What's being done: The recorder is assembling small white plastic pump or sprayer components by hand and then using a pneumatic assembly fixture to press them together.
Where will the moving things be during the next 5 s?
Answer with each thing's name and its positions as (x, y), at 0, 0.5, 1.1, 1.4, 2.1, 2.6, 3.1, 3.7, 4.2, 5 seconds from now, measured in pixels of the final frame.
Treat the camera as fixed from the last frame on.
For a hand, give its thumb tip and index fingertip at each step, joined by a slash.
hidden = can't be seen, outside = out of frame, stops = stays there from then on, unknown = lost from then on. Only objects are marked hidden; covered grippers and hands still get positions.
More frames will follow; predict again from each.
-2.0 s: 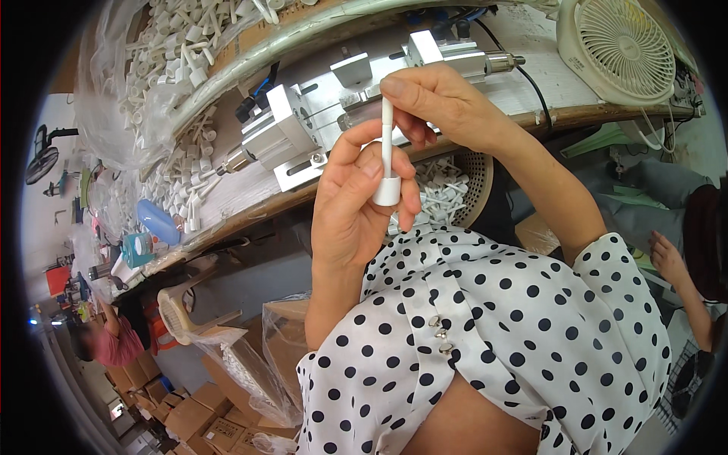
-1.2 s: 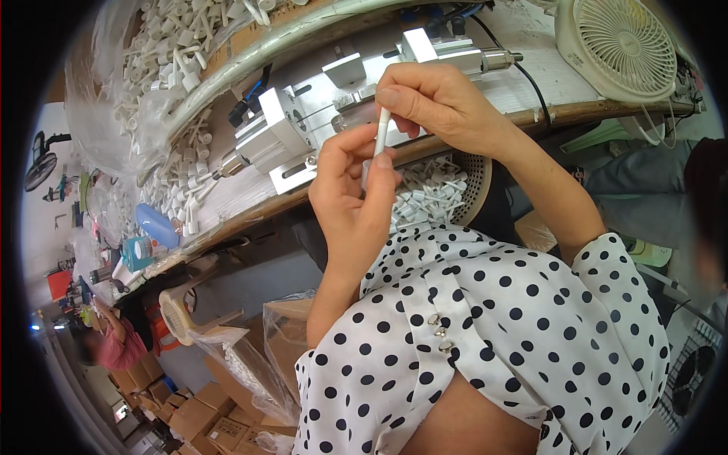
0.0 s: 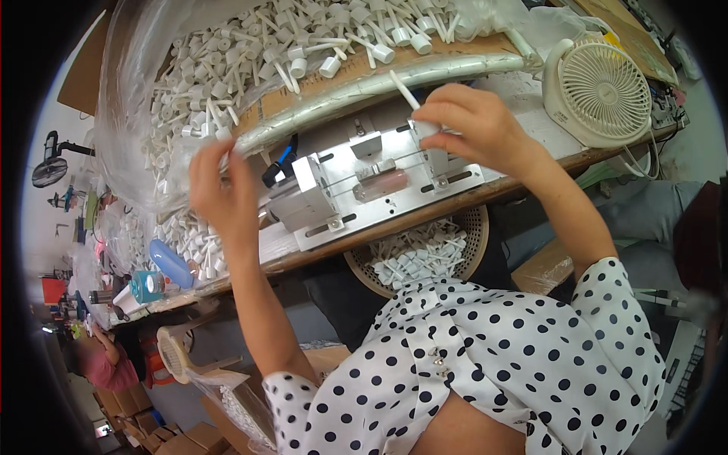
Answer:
white plastic pump nozzle: (412, 102) (410, 159) (359, 165) (378, 207) hidden hidden hidden hidden hidden hidden
white plastic pump nozzle: hidden (281, 62) (314, 173) (321, 193) (366, 169) (362, 164) hidden hidden hidden hidden
white plastic pump nozzle: hidden hidden hidden hidden (317, 78) (327, 68) (363, 193) (441, 199) (444, 210) (361, 166)
left hand: (229, 155)/(229, 141) (290, 68)/(277, 61) (302, 168)/(307, 153) (312, 196)/(316, 181) (391, 203)/(382, 184) (396, 200)/(384, 178) (263, 70)/(267, 59) (381, 195)/(371, 182) (397, 199)/(382, 181) (306, 137)/(293, 121)
right hand: (425, 141)/(419, 114) (418, 205)/(417, 179) (381, 216)/(379, 199) (305, 95)/(307, 83) (332, 79)/(335, 68) (333, 68)/(329, 54) (385, 184)/(374, 169) (457, 191)/(448, 192) (450, 231)/(445, 199) (380, 208)/(376, 188)

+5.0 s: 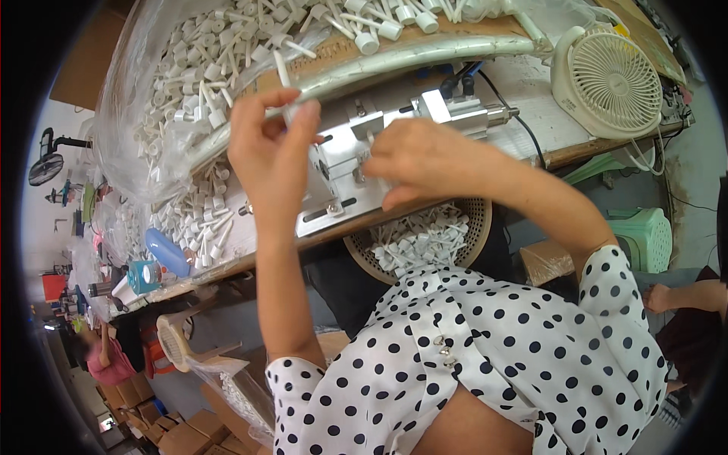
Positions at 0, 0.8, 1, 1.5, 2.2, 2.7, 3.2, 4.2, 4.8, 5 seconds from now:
white plastic pump nozzle: (289, 100) (391, 168) (391, 168) hidden hidden hidden hidden hidden hidden hidden
white plastic pump nozzle: hidden (424, 128) (398, 173) (391, 166) hidden hidden hidden hidden hidden hidden
white plastic pump nozzle: (291, 45) (291, 45) (299, 46) (317, 124) hidden hidden hidden hidden hidden hidden
white plastic pump nozzle: hidden hidden hidden hidden (451, 106) (381, 137) (396, 191) hidden hidden hidden
white plastic pump nozzle: hidden (385, 38) (385, 38) (385, 38) (385, 38) (375, 34) (365, 164) hidden hidden hidden
white plastic pump nozzle: hidden hidden hidden hidden hidden hidden (372, 27) (388, 156) (396, 186) hidden
white plastic pump nozzle: hidden hidden hidden hidden hidden hidden hidden hidden (367, 165) (376, 146)
white plastic pump nozzle: hidden hidden hidden hidden hidden hidden hidden (371, 39) (353, 36) (348, 35)
left hand: (315, 106)/(301, 91) (360, 113)/(365, 92) (284, 39)/(295, 27) (327, 144)/(321, 136) (400, 161)/(389, 144) (358, 40)/(355, 29) (381, 185)/(372, 164) (320, 30)/(323, 20) (375, 184)/(367, 169) (397, 182)/(387, 161)
right hand: (390, 185)/(387, 164) (437, 142)/(425, 116) (414, 192)/(409, 175) (388, 104)/(374, 87) (447, 137)/(438, 111) (388, 193)/(397, 170) (371, 19)/(360, 17) (400, 193)/(392, 168) (346, 36)/(363, 25) (353, 43)/(365, 38)

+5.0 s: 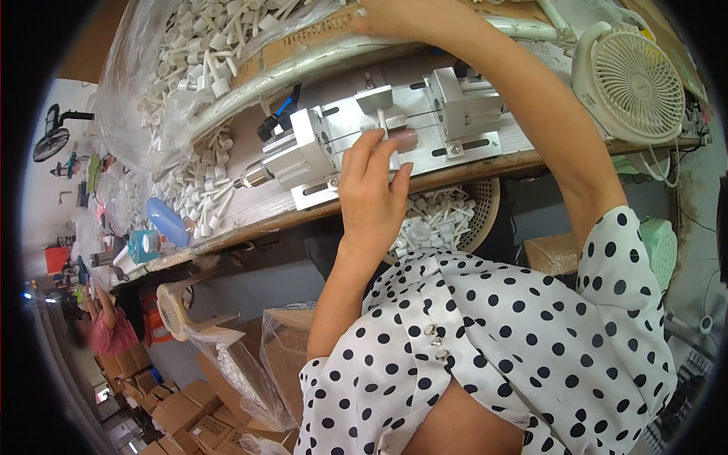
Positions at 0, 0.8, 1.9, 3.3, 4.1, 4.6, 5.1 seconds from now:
white plastic pump nozzle: (359, 14) (388, 126) hidden hidden hidden hidden hidden
white plastic pump nozzle: hidden hidden (395, 5) (379, 119) hidden hidden hidden
white plastic pump nozzle: hidden hidden (315, 27) (308, 124) (384, 122) hidden hidden
white plastic pump nozzle: hidden hidden hidden hidden (468, 37) (389, 132) (398, 165)
white plastic pump nozzle: hidden hidden hidden hidden (416, 5) outside (352, 159)
left hand: (402, 166)/(394, 144) outside (419, 164)/(402, 141) (320, 142)/(310, 125) (409, 159)/(402, 140) (407, 7)/outside (368, 166)/(360, 147)
right hand: (364, 22)/(377, 17) (406, 182)/(402, 155) outside (397, 163)/(385, 150) (473, 51)/(469, 36) (407, 170)/(402, 151) (387, 26)/(373, 11)

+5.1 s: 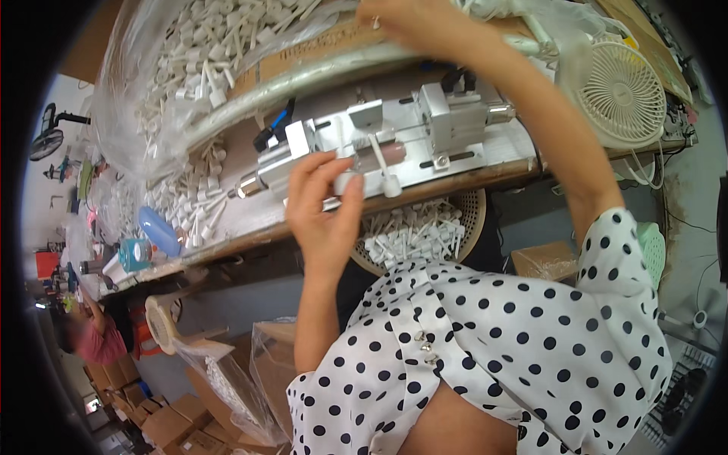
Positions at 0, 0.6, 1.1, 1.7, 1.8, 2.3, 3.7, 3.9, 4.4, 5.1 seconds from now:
white plastic pump nozzle: (341, 168) (374, 130) hidden hidden hidden hidden hidden hidden hidden hidden
white plastic pump nozzle: hidden (474, 101) (404, 172) (371, 135) (371, 133) hidden hidden hidden hidden hidden
white plastic pump nozzle: hidden hidden (371, 7) (292, 140) (308, 153) (370, 132) hidden hidden hidden hidden
white plastic pump nozzle: hidden hidden hidden hidden hidden (399, 15) (370, 131) (366, 132) hidden hidden
white plastic pump nozzle: hidden hidden hidden hidden hidden hidden (395, 13) (398, 15) (364, 167) (370, 133)
left hand: (356, 176)/(349, 157) (399, 161)/(390, 146) (354, 8)/outside (283, 140)/(271, 117) (299, 164)/(291, 144) (393, 175)/(385, 155) (358, 54)/(374, 41) (379, 14)/(390, 1) (375, 177)/(359, 162) (400, 180)/(388, 164)
right hand: (376, 41)/(364, 27) (461, 80)/(447, 61) (403, 217)/(407, 175) (379, 199)/(387, 173) (377, 194)/(385, 168) (406, 9)/(406, 1) (387, 176)/(388, 169) (390, 178)/(389, 169) outside (410, 45)/(408, 23)

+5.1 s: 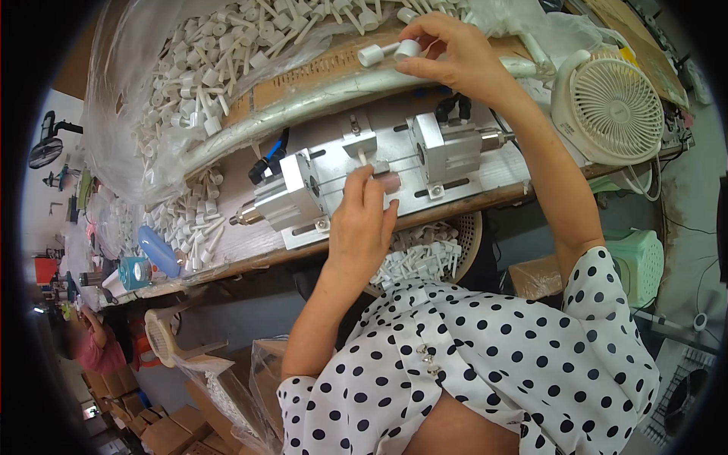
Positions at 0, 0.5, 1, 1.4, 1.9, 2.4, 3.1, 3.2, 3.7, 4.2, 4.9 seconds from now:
white plastic pump nozzle: (407, 50) (363, 162) (379, 194) hidden hidden hidden hidden hidden hidden hidden hidden
white plastic pump nozzle: (374, 53) (379, 34) (329, 183) (360, 160) (377, 232) hidden hidden hidden hidden hidden hidden
white plastic pump nozzle: hidden hidden hidden (390, 26) (392, 191) (356, 160) hidden hidden hidden hidden hidden
white plastic pump nozzle: hidden hidden hidden hidden (358, 19) (313, 62) (365, 157) (365, 154) (358, 196) (352, 237) hidden
white plastic pump nozzle: hidden hidden hidden hidden (412, 28) (412, 28) (410, 59) (416, 78) (418, 149) (359, 158) (405, 256)
left hand: (393, 205)/(381, 190) (368, 44)/(369, 28) (347, 195)/(335, 174) (389, 198)/(379, 181) (377, 22)/(366, 4) (328, 73)/(319, 62) (391, 198)/(382, 176) (392, 197)/(382, 175) unknown
right hand: (402, 67)/(400, 44) (380, 212)/(372, 195) (390, 60)/(391, 52) (401, 30)/(402, 25) (396, 211)/(388, 181) (375, 208)/(364, 190) (405, 68)/(413, 56) (413, 93)/(420, 77) (422, 169)/(419, 142) (380, 202)/(379, 188) (418, 274)/(409, 259)

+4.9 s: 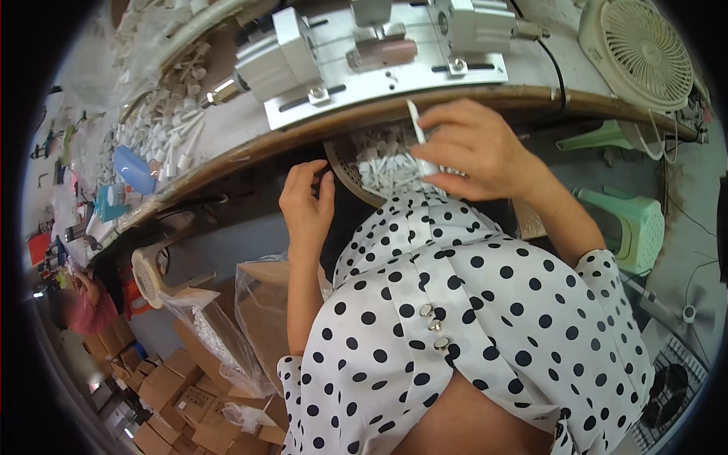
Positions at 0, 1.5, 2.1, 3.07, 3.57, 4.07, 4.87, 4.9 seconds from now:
beige basket of plastic parts: (390, 163) (399, 163) (415, 161) stops
left hand: (328, 177)/(325, 167) (358, 215)/(357, 212) (189, 7)/outside outside outside outside (344, 121)/(354, 110) (347, 126)/(357, 116)
right hand: (433, 174)/(425, 152) (475, 179)/(468, 176) (428, 9)/(413, 2) unknown

